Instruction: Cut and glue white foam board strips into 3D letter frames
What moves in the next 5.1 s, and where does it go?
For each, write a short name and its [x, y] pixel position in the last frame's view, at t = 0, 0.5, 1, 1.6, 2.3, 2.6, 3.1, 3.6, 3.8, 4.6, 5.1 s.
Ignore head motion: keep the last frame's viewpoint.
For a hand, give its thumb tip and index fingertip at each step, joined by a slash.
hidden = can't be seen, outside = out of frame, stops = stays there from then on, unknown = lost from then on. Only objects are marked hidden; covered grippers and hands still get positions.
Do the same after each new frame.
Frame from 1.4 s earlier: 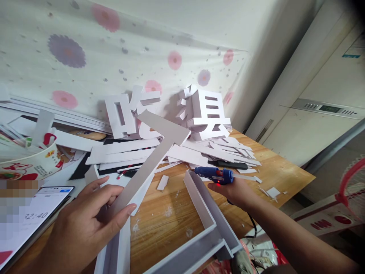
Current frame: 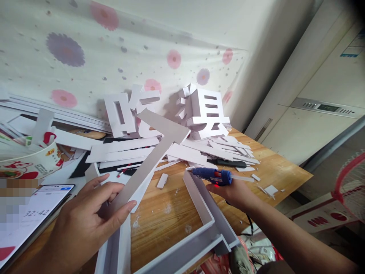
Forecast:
blue hot glue gun: [213, 176] [217, 180] [222, 187] [227, 192] [231, 197] [231, 197] [235, 200] [240, 209] [244, 212] [261, 228] [265, 225]
right hand: [207, 186]/[207, 183] [212, 191]/[215, 191] [216, 197]/[218, 197] [221, 203]/[217, 198] [231, 212]/[231, 211] [232, 213]/[234, 211] [235, 212]/[237, 214] [245, 224]/[249, 222] [248, 229]/[252, 226] [265, 246]/[268, 247] [264, 242]/[265, 239]

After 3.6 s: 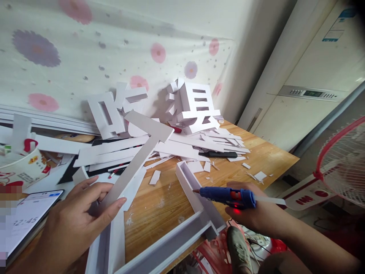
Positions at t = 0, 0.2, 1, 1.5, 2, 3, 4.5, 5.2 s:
blue hot glue gun: [228, 196] [231, 199] [246, 211] [249, 208] [217, 167] [210, 168] [221, 181] [225, 185]
right hand: [232, 209]/[235, 207] [235, 213]/[238, 211] [250, 227]/[252, 227] [248, 223]/[249, 220] [211, 178]/[212, 177] [209, 180]/[211, 179] [222, 194]/[225, 193] [225, 198]/[227, 197]

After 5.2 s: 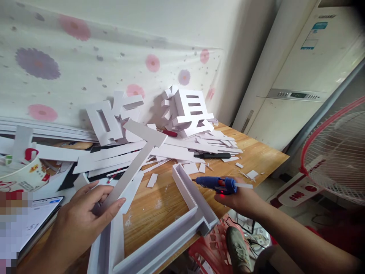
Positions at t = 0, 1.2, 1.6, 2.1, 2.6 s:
blue hot glue gun: [217, 184] [225, 194] [231, 201] [237, 206] [251, 222]
right hand: [218, 196]/[220, 195] [226, 208]/[228, 207] [230, 213]/[232, 213] [238, 222]/[241, 222] [251, 238]/[256, 240]

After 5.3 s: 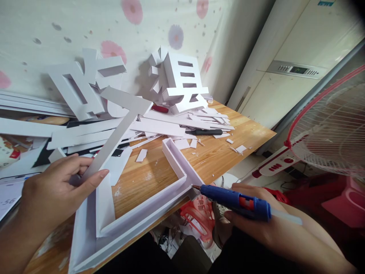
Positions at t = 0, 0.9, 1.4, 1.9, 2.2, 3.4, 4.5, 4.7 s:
blue hot glue gun: [236, 201] [245, 207] [251, 205] [255, 206] [204, 257] outside [177, 257] [185, 248]
flat white foam letter cutout: [115, 137] hidden hidden [115, 136] [122, 134] [117, 136] stops
right hand: [232, 211]/[231, 219] [245, 214]/[248, 228] [248, 215]/[254, 227] [238, 214]/[238, 216] [197, 269]/[196, 268] outside outside [172, 266]/[176, 267]

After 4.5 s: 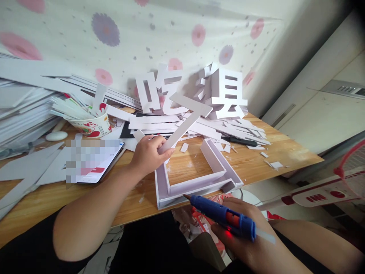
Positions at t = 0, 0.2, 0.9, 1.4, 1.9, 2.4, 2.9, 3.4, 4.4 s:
blue hot glue gun: [224, 216] [229, 214] [250, 209] [257, 204] [243, 203] [246, 203] [259, 200] [268, 196] [206, 190]
right hand: [215, 225]/[222, 232] [219, 221]/[220, 224] [239, 215]/[244, 224] [250, 213]/[255, 220] [239, 214]/[245, 220] [241, 213]/[249, 219] [253, 209]/[259, 214] [261, 206]/[270, 212] [200, 204]/[212, 206]

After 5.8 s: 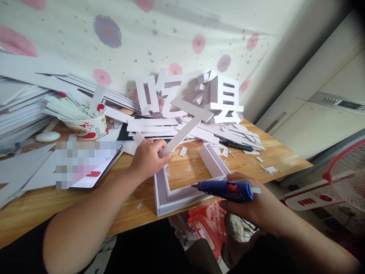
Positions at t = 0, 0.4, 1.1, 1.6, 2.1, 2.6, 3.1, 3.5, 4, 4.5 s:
blue hot glue gun: [225, 190] [236, 186] [237, 185] [230, 187] [243, 184] [251, 182] [257, 181] [266, 180] [202, 158] [180, 148]
flat white foam letter cutout: [184, 131] [184, 131] [182, 132] [183, 131] [183, 131] [182, 131] [183, 130] [182, 128] [164, 119] [163, 124]
left hand: [172, 152]/[165, 153] [172, 151]/[165, 152] [172, 151]/[165, 152] [172, 151]/[165, 152] [171, 151]/[165, 152] [172, 151]/[164, 152] [171, 150]/[164, 152] [171, 149]/[164, 150] [158, 138]/[150, 141] [157, 141]/[149, 141]
right hand: [222, 200]/[228, 202] [235, 197]/[238, 197] [235, 194]/[240, 195] [232, 198]/[236, 198] [244, 193]/[251, 195] [251, 191]/[259, 193] [256, 190]/[264, 192] [261, 191]/[269, 193] [198, 173]/[200, 171] [177, 159]/[178, 154]

